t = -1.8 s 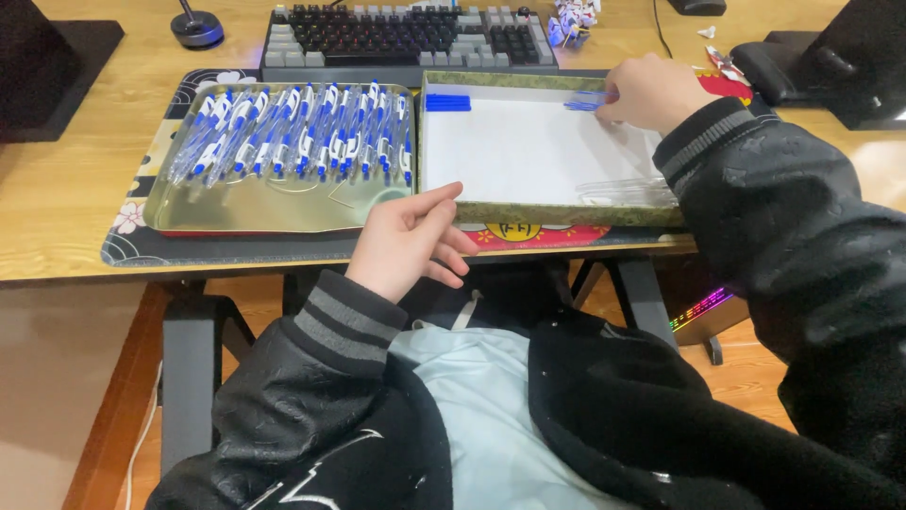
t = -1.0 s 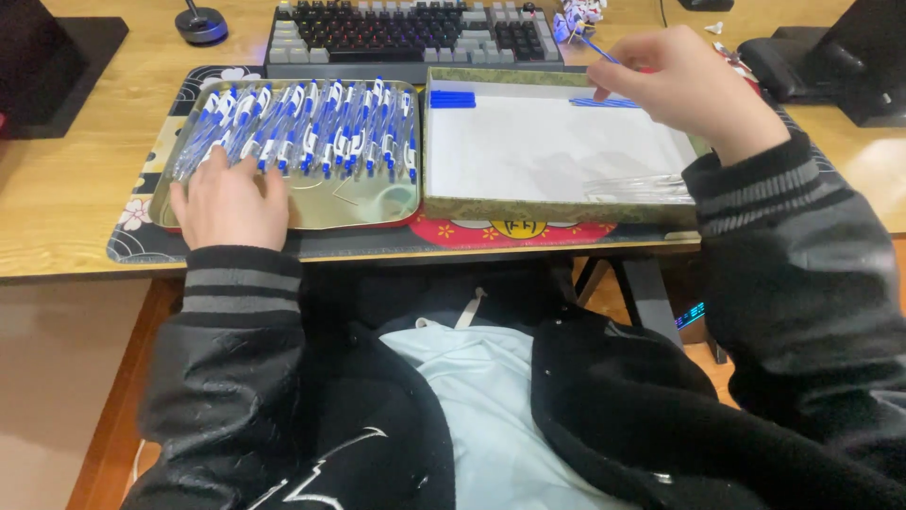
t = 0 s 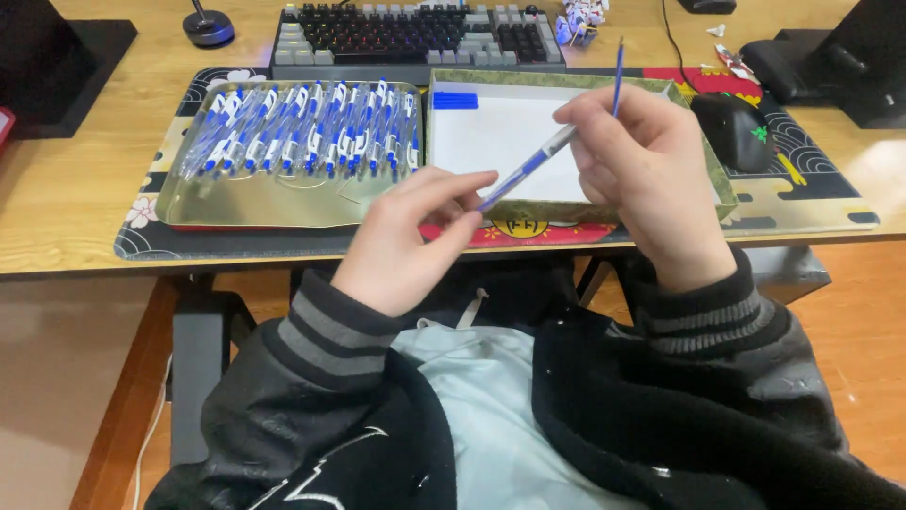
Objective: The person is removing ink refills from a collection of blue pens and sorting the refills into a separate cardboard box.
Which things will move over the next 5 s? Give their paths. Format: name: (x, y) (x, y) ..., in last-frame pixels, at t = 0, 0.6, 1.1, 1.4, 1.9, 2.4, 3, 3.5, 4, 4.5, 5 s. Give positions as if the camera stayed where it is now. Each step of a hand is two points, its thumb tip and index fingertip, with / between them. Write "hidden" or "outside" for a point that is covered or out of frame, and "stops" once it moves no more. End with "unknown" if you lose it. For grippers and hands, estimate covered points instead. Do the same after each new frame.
blue ink refill: (617, 88) (579, 111) (527, 165) (519, 175) (523, 161) (525, 160) (557, 117) (587, 118) (623, 121) (478, 112) (448, 102)
clear pen barrel with white clip: (529, 166) (464, 182) (456, 191) (455, 189) (461, 190) (470, 200) (462, 216) (488, 256) (502, 272) (496, 265) (489, 268)
blue pen plunger: (484, 207) (482, 152) (409, 120) (391, 119) (426, 138) (448, 153) (485, 145) (528, 182) (544, 176) (469, 132) (443, 124)
left hand: (468, 215)/(494, 176) (473, 195)/(463, 173) (442, 165)/(442, 145) (434, 158)/(431, 143) (464, 180)/(461, 157) (484, 194)/(473, 180) (487, 202)/(470, 188) (513, 242)/(512, 229) (512, 251)/(527, 260) (507, 244)/(521, 249) (505, 247)/(520, 253)
right hand: (576, 108)/(558, 125) (558, 114)/(522, 152) (499, 164)/(473, 163) (491, 172)/(467, 167) (502, 158)/(469, 170) (519, 153)/(477, 182) (527, 137)/(485, 130) (543, 135)/(527, 160) (556, 140)/(553, 150) (486, 121)/(486, 127) (457, 122)/(464, 125)

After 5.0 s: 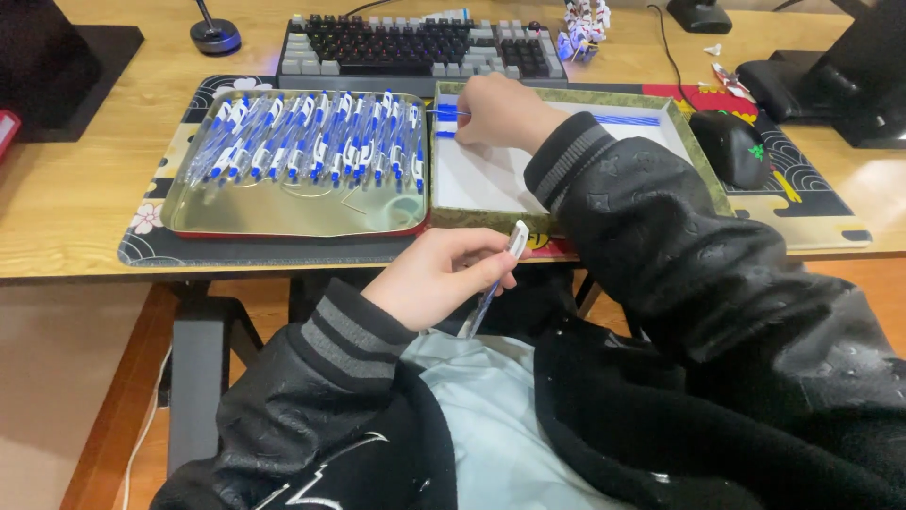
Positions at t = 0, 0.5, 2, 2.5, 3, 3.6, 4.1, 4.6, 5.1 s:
blue ink refill: (453, 113) (445, 105) (557, 88) (614, 108) (652, 121) (695, 89) (626, 139) (634, 156) (640, 158)
clear pen barrel with white clip: (495, 279) (502, 283) (493, 109) (525, 48) (626, 139) (646, 113) (609, 148) (627, 175) (638, 190)
blue pen plunger: (447, 135) (441, 123) (461, 121) (461, 121) (461, 121) (461, 121) hidden hidden hidden
blue ink refill: hidden hidden hidden (500, 164) (485, 146) (477, 140) (481, 145) stops
small metal spring: hidden hidden hidden (512, 115) (491, 92) (479, 85) (486, 90) stops
left hand: (510, 258)/(524, 264) (515, 265)/(517, 285) (444, 185)/(453, 177) (493, 225)/(502, 228) (489, 218)/(496, 220) (486, 215)/(494, 213) (487, 218)/(494, 218) stops
right hand: (462, 133)/(469, 136) (445, 118)/(446, 126) (489, 117)/(486, 115) (581, 31)/(586, 51) (629, 139)/(626, 143) (646, 113)/(644, 109) (604, 152)/(604, 153) (620, 177)/(620, 173) (625, 179)/(626, 185)

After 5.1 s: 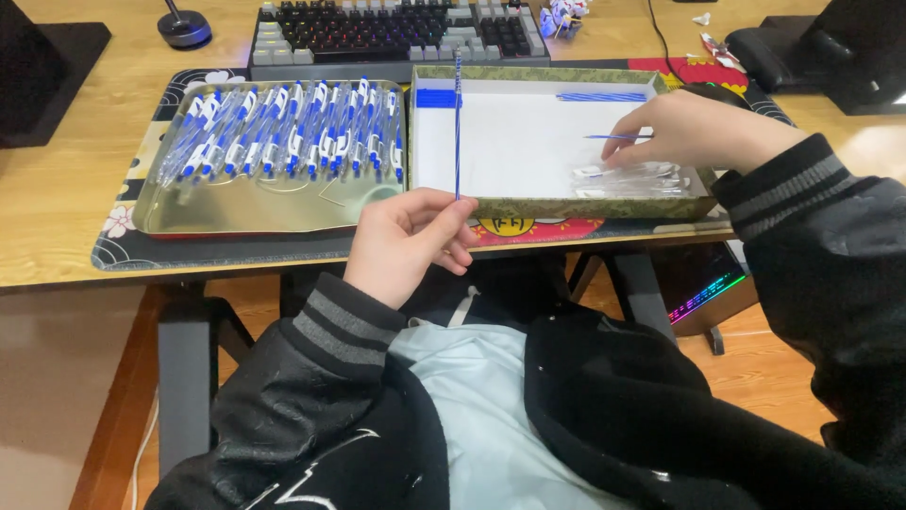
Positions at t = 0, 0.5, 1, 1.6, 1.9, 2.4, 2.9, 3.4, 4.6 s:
blue ink refill: (623, 136) (572, 86) (499, 52) (451, 170) (434, 159) (420, 158) (451, 85) (555, 94) (589, 91)
blue ink refill: (457, 133) (476, 139) (459, 142) (476, 147) (474, 146) (477, 145) (417, 126) (547, 102) (586, 98)
small metal spring: (459, 74) (483, 82) (459, 75) (435, 165) (429, 192) (420, 189) hidden hidden hidden
left hand: (469, 207)/(477, 208) (478, 216)/(484, 217) (467, 215)/(471, 215) (467, 223)/(473, 221) (468, 224)/(474, 223) (469, 223)/(475, 223) (442, 192)/(460, 195) (444, 199)/(453, 182) (442, 204)/(455, 184)
right hand: (608, 159)/(611, 165) (536, 109)/(498, 102) (454, 88)/(450, 105) (444, 193)/(444, 190) (423, 190)/(431, 188) (423, 177)/(431, 196) (423, 123)/(442, 162) (559, 103)/(570, 104) (602, 104)/(617, 101)

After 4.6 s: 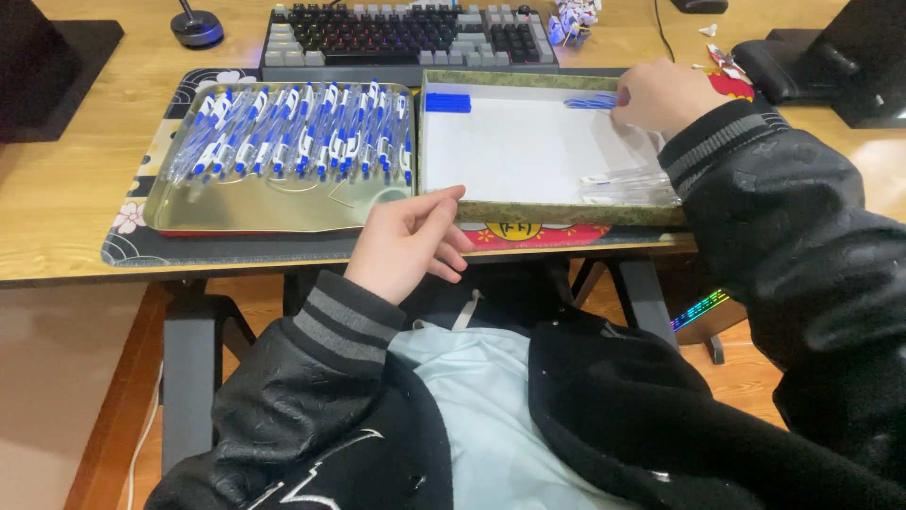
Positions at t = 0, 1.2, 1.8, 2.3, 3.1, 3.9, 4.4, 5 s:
blue ink refill: (597, 98) (626, 96) (613, 104) (607, 107) (605, 109) (588, 124) (562, 133) (544, 171)
clear pen barrel with white clip: (185, 146) (185, 146) (185, 146) (194, 146) (222, 100) (471, 144) (422, 158) (455, 185)
blue pen plunger: hidden hidden hidden hidden hidden hidden (334, 125) (390, 135)
left hand: (453, 206)/(465, 186) (262, 180)/(247, 179) (233, 183)/(215, 175) (226, 184)/(209, 185) (169, 126)/(176, 134) (394, 145)/(393, 131) (390, 147)/(403, 122) (434, 171)/(443, 143)
right hand: (611, 110)/(625, 108) (622, 126)/(584, 124) (607, 133)/(575, 132) (602, 131)/(569, 133) (598, 130)/(566, 134) (549, 138)/(513, 147) (535, 131)/(489, 151) (494, 162)/(465, 170)

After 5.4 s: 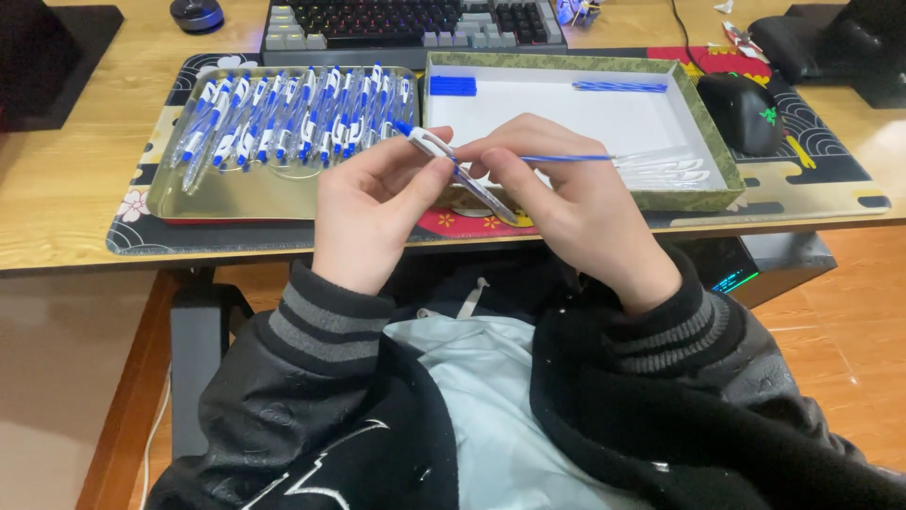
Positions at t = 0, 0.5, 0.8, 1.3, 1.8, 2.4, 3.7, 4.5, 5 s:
blue ink refill: (538, 159) (540, 141) (575, 82) (563, 102) (559, 31) (453, 86) (437, 69) (529, 48) hidden
clear pen barrel with white clip: (457, 171) (461, 184) (460, 207) (482, 243) (488, 257) (488, 257) (468, 248) (473, 81) (551, 2)
blue pen plunger: (402, 126) (419, 133) (484, 136) (509, 170) (501, 95) (443, 109) (446, 98) stops
left hand: (449, 166)/(455, 144) (465, 179)/(458, 177) (479, 198)/(476, 173) (497, 230)/(504, 226) (497, 228)/(514, 240) (499, 233)/(509, 255) (480, 216)/(496, 213) (444, 173)/(458, 168) (484, 211)/(499, 209)
right hand: (490, 153)/(460, 161) (507, 136)/(477, 169) (531, 117)/(492, 106) (520, 136)/(515, 160) (520, 54)/(518, 79) (470, 102)/(471, 111) (433, 80)/(439, 91) (474, 94)/(459, 94) outside

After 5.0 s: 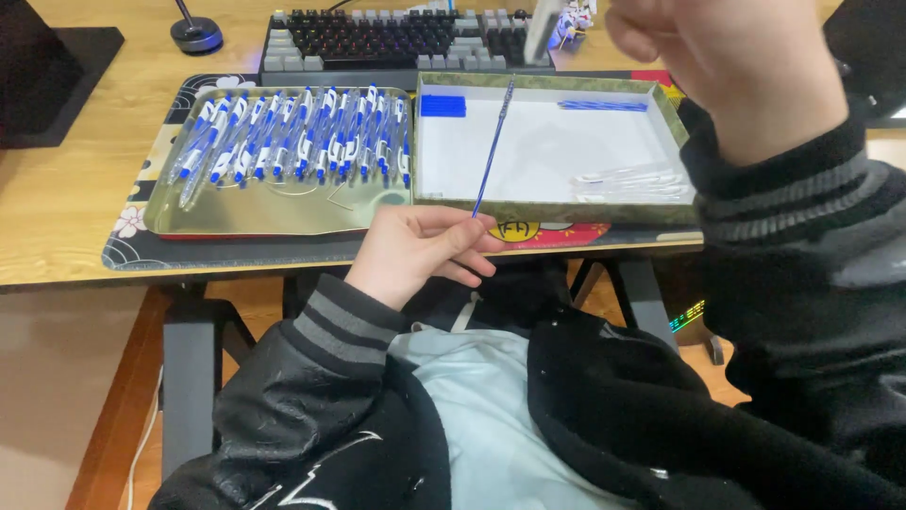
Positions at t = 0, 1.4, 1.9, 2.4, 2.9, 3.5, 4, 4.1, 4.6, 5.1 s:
blue ink refill: hidden (642, 110) (658, 102) (626, 120) (620, 122) (638, 61) (519, 44) (478, 125) (431, 162) (429, 162)
clear pen barrel with white clip: (542, 28) (617, 107) (635, 96) (605, 153) (609, 147) (625, 167) stops
blue ink refill: (493, 150) (459, 121) (447, 114) (447, 116) (448, 114) (477, 139) (544, 222) (556, 243) (548, 227) (541, 215)
small metal spring: (507, 99) (466, 62) (451, 55) (452, 55) (453, 54) (488, 85) (477, 98) (456, 160) (429, 192) (427, 194)
left hand: (481, 223)/(495, 221) (460, 206)/(476, 207) (450, 199)/(469, 202) (451, 200)/(469, 201) (450, 199)/(468, 201) (473, 213)/(489, 216) (513, 283)/(527, 293) (518, 297)/(531, 305) (514, 292)/(522, 290) (507, 282)/(517, 280)
right hand: (592, 3)/(602, 12) (637, 125)/(634, 120) (651, 117)/(645, 126) (623, 150)/(624, 153) (630, 142)/(628, 145) (596, 94)/(577, 108) (481, 78)/(468, 102) (459, 140)/(452, 159) (428, 192)/(426, 190) (426, 190)/(424, 193)

